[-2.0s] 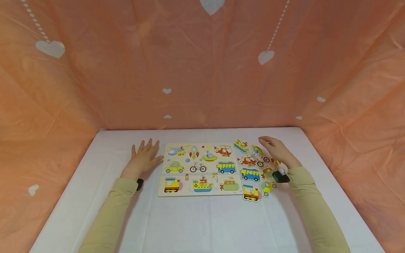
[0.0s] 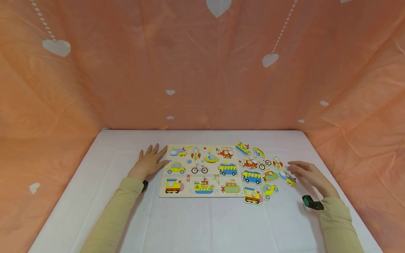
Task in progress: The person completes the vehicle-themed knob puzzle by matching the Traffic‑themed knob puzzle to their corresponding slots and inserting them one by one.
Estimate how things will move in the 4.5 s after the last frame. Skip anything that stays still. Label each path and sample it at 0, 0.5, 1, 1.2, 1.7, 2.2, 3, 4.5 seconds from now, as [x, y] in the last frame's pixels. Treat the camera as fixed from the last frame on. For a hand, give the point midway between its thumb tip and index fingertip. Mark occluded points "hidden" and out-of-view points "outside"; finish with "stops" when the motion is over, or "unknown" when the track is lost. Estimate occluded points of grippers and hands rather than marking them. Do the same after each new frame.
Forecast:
blue and yellow airplane puzzle piece: [288, 179] [288, 179] [288, 179] [287, 179] [286, 179] [287, 179] [276, 167] [215, 160]
right hand: [288, 165] [286, 172] [285, 177] [285, 178] [285, 178] [285, 178] [274, 163] [213, 155]

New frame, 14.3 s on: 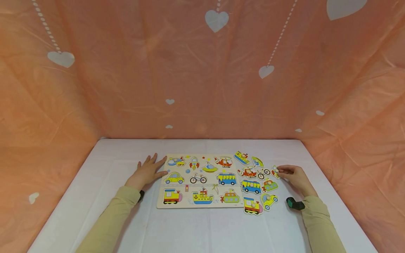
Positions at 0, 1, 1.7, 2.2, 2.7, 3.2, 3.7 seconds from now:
red-finned rocket puzzle piece: [276, 171] [276, 172] [278, 171] [267, 166] [253, 161] [238, 160] [222, 161]
right hand: [275, 171] [274, 171] [275, 169] [266, 164] [251, 161] [235, 159] [220, 160]

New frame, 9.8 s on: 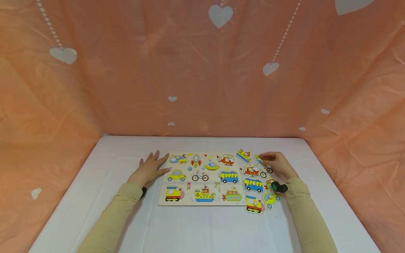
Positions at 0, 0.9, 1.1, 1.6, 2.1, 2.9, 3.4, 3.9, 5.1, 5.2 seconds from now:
yellow flying saucer puzzle piece: [259, 159] [259, 159] [259, 159] [262, 162] [261, 161] [260, 161] [253, 162] [243, 163] [219, 163] [217, 163]
right hand: [258, 159] [257, 159] [257, 159] [259, 161] [258, 160] [259, 160] [253, 161] [242, 160] [218, 161] [216, 162]

